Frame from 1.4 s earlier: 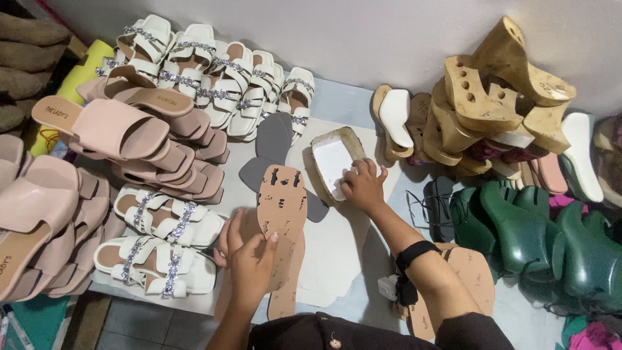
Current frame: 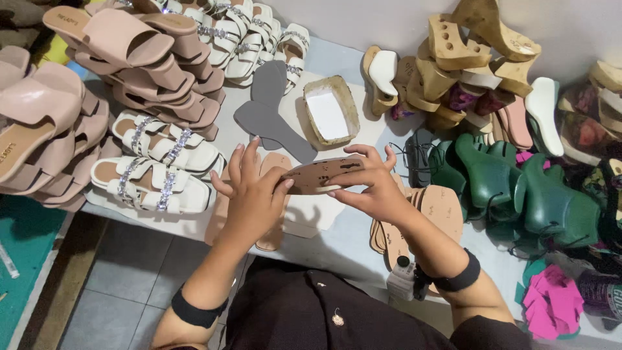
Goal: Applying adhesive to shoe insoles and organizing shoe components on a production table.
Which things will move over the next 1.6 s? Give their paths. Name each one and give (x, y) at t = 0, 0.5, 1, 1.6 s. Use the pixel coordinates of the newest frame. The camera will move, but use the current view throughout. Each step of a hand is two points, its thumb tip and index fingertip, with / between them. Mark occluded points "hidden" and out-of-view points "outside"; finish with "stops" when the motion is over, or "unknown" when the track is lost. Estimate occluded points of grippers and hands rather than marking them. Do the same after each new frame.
tan insole with black marks: (317, 176) (304, 163) (278, 176) (299, 188)
small round glue applicator pad: (328, 189) (350, 172) (364, 175) (333, 155)
left hand: (288, 185)/(285, 182) (265, 184)/(245, 174) (273, 180)/(268, 179) (289, 196)/(276, 204)
right hand: (334, 201)/(332, 187) (350, 180)/(349, 171) (365, 180)/(368, 171) (336, 151)/(321, 152)

